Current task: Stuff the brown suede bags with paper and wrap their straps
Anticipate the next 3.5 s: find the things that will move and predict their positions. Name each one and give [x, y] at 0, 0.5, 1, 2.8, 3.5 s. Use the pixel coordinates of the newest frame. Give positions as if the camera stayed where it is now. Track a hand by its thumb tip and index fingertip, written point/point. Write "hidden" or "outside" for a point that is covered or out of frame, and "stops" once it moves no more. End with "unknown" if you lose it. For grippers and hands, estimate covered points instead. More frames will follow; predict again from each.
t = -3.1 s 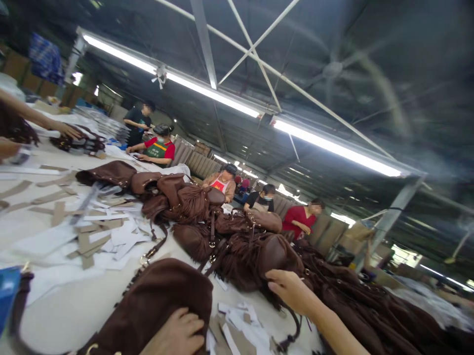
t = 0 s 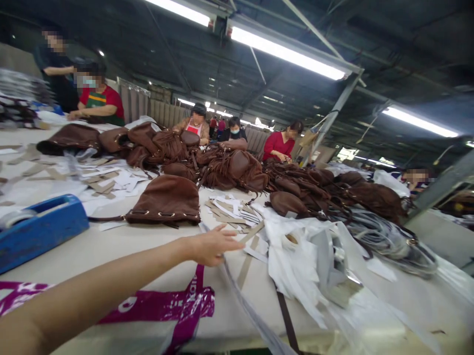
strap in translucent sleeve: [241, 296] [256, 300] [244, 305] [197, 266] [162, 282]
left hand: [219, 254]/[235, 251] [216, 250]/[216, 256] [222, 256]/[219, 261] [144, 245]/[143, 252] [214, 285]/[220, 283]

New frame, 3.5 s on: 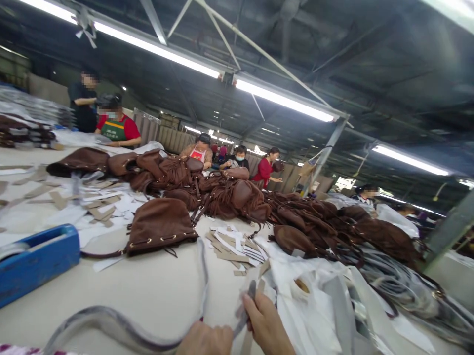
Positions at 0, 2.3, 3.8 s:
strap in translucent sleeve: [152, 342] [175, 297] [183, 311]
left hand: [215, 350]/[222, 347] outside/[227, 326] [221, 340]/[224, 341]

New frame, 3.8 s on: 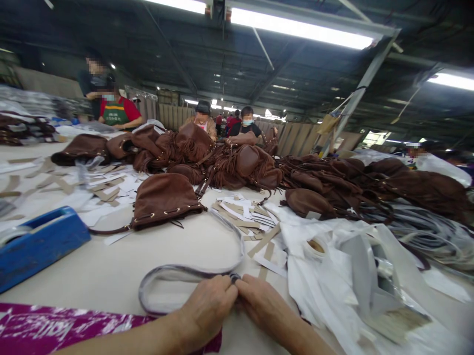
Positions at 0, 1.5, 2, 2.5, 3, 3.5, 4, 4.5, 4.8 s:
strap in translucent sleeve: [189, 276] [224, 297] [228, 300] [233, 312] [235, 309] [237, 300] [238, 300] [239, 298] [232, 284]
left hand: [227, 298]/[230, 299] [211, 318]/[215, 313] [219, 328]/[221, 318] [228, 336]/[224, 331] [233, 336]/[223, 327] [227, 323]/[228, 322] [232, 324]/[228, 316] [239, 329]/[228, 318] [238, 304]/[231, 307]
right hand: [245, 301]/[240, 303] [237, 319]/[239, 315] [239, 317]/[240, 325] [241, 344]/[241, 335] [245, 329]/[246, 333] [249, 319]/[245, 322] [246, 325]/[242, 327] [246, 329]/[245, 326] [254, 309]/[238, 301]

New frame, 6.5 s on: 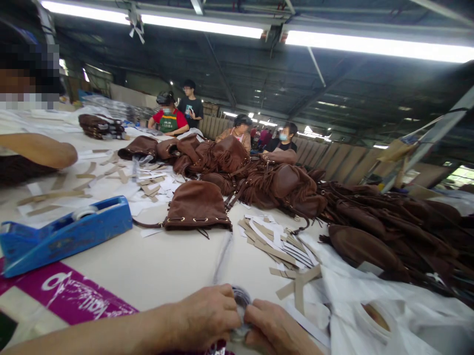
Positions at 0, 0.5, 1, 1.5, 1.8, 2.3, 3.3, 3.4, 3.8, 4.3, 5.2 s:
strap in translucent sleeve: [238, 308] [232, 296] [230, 291] [223, 279] [223, 268] [215, 250] [223, 235] [218, 237] [216, 238] [215, 240] [212, 244]
white and tan paper strip: [305, 323] [305, 323] [305, 323] [305, 323] [305, 323] [305, 323] [305, 323] [305, 323] [296, 313] [299, 276] [230, 258]
left hand: [235, 336]/[233, 332] [232, 326]/[226, 317] [231, 315]/[221, 312] [229, 298]/[226, 296] [218, 284]/[217, 273] [224, 235]/[212, 236] [224, 236]/[224, 244] [220, 232]/[219, 243] [215, 229]/[216, 242] unknown
right hand: [247, 335]/[248, 334] [240, 327]/[240, 320] [240, 315]/[238, 308] unknown

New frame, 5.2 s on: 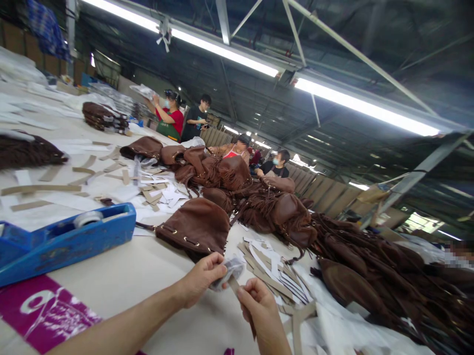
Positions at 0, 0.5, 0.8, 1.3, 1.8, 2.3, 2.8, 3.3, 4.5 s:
strap in translucent sleeve: [227, 273] [238, 280] [237, 278] [228, 281] [231, 296] [223, 300] [224, 299] [224, 297] [227, 292]
white and tan paper strip: [237, 288] [241, 306] [240, 289] [235, 305] [234, 296] [228, 297] [228, 300] [229, 302] [227, 299]
left hand: [232, 265]/[225, 268] [233, 293]/[234, 286] [234, 287]/[232, 261] [228, 292]/[229, 290] [227, 312]/[226, 309] [229, 316]/[222, 310] [233, 306]/[223, 309] [225, 301]/[221, 302] [225, 302]/[224, 298]
right hand: [238, 287]/[247, 296] [234, 287]/[239, 288] [236, 287]/[243, 293] [236, 301]/[239, 298] [238, 308]/[234, 316] [229, 303]/[236, 308] unknown

